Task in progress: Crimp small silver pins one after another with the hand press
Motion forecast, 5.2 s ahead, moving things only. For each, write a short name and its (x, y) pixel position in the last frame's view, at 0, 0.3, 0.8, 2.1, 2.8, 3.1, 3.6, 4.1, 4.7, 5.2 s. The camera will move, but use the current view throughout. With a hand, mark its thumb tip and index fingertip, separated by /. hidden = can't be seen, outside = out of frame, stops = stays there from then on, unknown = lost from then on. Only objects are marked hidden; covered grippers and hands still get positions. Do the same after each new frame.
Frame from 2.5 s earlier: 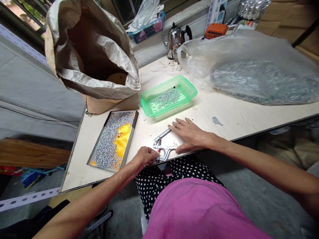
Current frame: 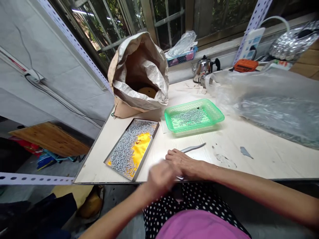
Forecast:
silver hand press pliers: (183, 163) (182, 164) (182, 162) (185, 164) (185, 166) (184, 164) (188, 162) (191, 161) (182, 164) (180, 163)
left hand: (178, 176)/(178, 174) (147, 136)/(148, 138) (142, 139)/(144, 140) (179, 171)/(172, 174) (181, 172)/(172, 176) (181, 170)/(171, 176) (193, 167)/(191, 152) (192, 163)/(190, 161) (214, 193)/(208, 172) (177, 178)/(179, 176)
right hand: (169, 166)/(171, 167) (181, 120)/(178, 120) (188, 169)/(187, 167) (191, 170)/(192, 171) (198, 173)/(191, 149) (197, 167)/(190, 149) (196, 165)/(188, 146) (193, 163)/(195, 161) (195, 146)/(195, 147) (169, 172)/(171, 173)

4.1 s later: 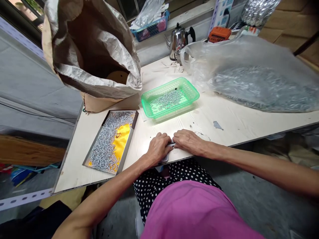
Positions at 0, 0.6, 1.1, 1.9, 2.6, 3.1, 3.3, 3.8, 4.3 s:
silver hand press pliers: (170, 145) (162, 150) stops
small silver pin: hidden hidden hidden hidden hidden (118, 139) (115, 141) (130, 147) (150, 155)
left hand: (172, 146)/(170, 144) (191, 168)/(186, 151) (155, 166)/(158, 163) (126, 135)/(129, 136) (123, 137)/(123, 139) (122, 136)/(120, 138) (118, 141)/(116, 143) (117, 146)/(115, 147) (151, 153)/(151, 156)
right hand: (173, 145)/(175, 143) (173, 129)/(174, 130) (150, 160)/(153, 160) (162, 140)/(162, 142) (168, 150)/(168, 153) (117, 137)/(123, 138) (116, 139)/(120, 144) (115, 140)/(112, 133) (148, 149)/(149, 152)

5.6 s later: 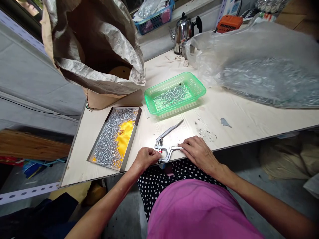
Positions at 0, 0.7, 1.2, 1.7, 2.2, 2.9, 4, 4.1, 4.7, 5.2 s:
silver hand press pliers: (166, 148) (166, 148) (166, 147) (170, 145) (173, 141) (172, 142) (159, 153) (159, 153) (161, 151) (164, 150)
left hand: (163, 155)/(156, 162) (165, 154)/(158, 161) (164, 154)/(158, 160) (172, 153)/(171, 139) (176, 145)/(171, 138) (175, 148)/(172, 136) (124, 140)/(127, 139) (116, 135)/(119, 134) (120, 132)/(123, 134) (158, 153)/(156, 155)
right hand: (182, 150)/(179, 147) (180, 155)/(173, 130) (180, 149)/(175, 133) (179, 147)/(177, 138) (181, 143)/(179, 134) (177, 143)/(177, 134) (146, 135)/(147, 138) (150, 112)/(150, 115) (174, 153)/(177, 152) (179, 151)/(179, 154)

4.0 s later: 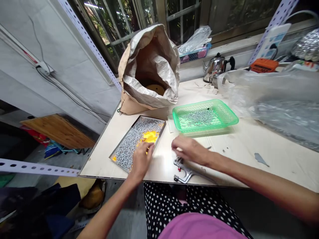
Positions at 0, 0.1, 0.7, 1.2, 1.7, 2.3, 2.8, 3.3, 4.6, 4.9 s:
silver hand press pliers: (186, 169) (186, 169) (187, 167) (189, 167) (189, 167) (188, 166) (190, 164) (198, 162) (187, 165) (184, 164)
left hand: (152, 146)/(154, 146) (143, 139)/(145, 140) (145, 138)/(146, 141) (181, 169)/(178, 171) (182, 172)/(176, 178) (180, 173)/(178, 176) (191, 171)/(190, 158) (199, 166)/(196, 159) (224, 207)/(215, 183) (175, 175)/(177, 174)
right hand: (175, 148)/(174, 150) (184, 127)/(182, 130) (200, 175)/(202, 175) (204, 174)/(204, 177) (205, 175)/(204, 178) (201, 174)/(194, 148) (200, 170)/(199, 158) (203, 165)/(204, 160) (177, 172)/(179, 172) (169, 160)/(170, 162)

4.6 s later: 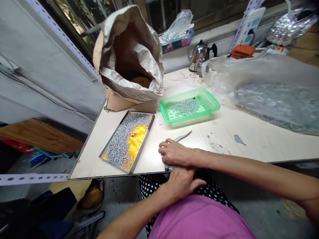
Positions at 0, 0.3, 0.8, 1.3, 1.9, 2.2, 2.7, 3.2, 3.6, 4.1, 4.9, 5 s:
silver hand press pliers: (174, 154) (171, 153) (171, 154) (174, 156) (175, 156) (175, 156) (175, 156) (175, 155) (181, 153) (185, 151) (172, 154) (172, 154)
left hand: (207, 186)/(200, 166) (162, 165)/(165, 164) (134, 132)/(135, 136) (169, 158)/(164, 163) (173, 161)/(161, 167) (171, 163)/(163, 167) (175, 164)/(164, 167) (168, 161)/(162, 167) (184, 160)/(184, 144) (185, 156)/(180, 152) (201, 180)/(196, 158) (204, 183)/(197, 159)
right hand: (166, 162)/(168, 162) (156, 152)/(158, 153) (179, 127)/(178, 127) (187, 158)/(188, 161) (187, 158)/(188, 160) (187, 157)/(188, 160) (187, 163)/(181, 141) (184, 159)/(181, 144) (189, 159)/(182, 139) (187, 153)/(190, 155) (183, 134)/(183, 134) (176, 142)/(174, 141)

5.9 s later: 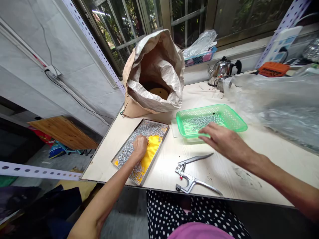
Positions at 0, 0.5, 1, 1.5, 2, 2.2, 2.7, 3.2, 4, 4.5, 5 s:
silver hand press pliers: (187, 175) (190, 176) (192, 176) (192, 177) (193, 176) (193, 176) (193, 176) (192, 176) (199, 174) (203, 174) (187, 174)
small silver pin: hidden (174, 166) (182, 181) (182, 182) (183, 181) (182, 181) (183, 181) (181, 182) hidden hidden hidden
left hand: (146, 141)/(146, 144) (172, 165)/(173, 165) (187, 180)/(181, 181) (185, 181)/(177, 186) (180, 181)/(178, 183) (180, 181)/(178, 183) (183, 182)/(177, 187) (182, 182)/(178, 186) (202, 180)/(204, 162) (204, 179)/(197, 175) (217, 205)/(213, 182)
right hand: (201, 136)/(199, 136) (203, 184)/(205, 187) (203, 183)/(205, 185) (203, 183)/(204, 184) (203, 183)/(204, 184) (203, 183)/(204, 185) (203, 189)/(200, 167) (204, 183)/(197, 155) (210, 186)/(204, 163) (206, 176)/(208, 178) (207, 163)/(206, 161)

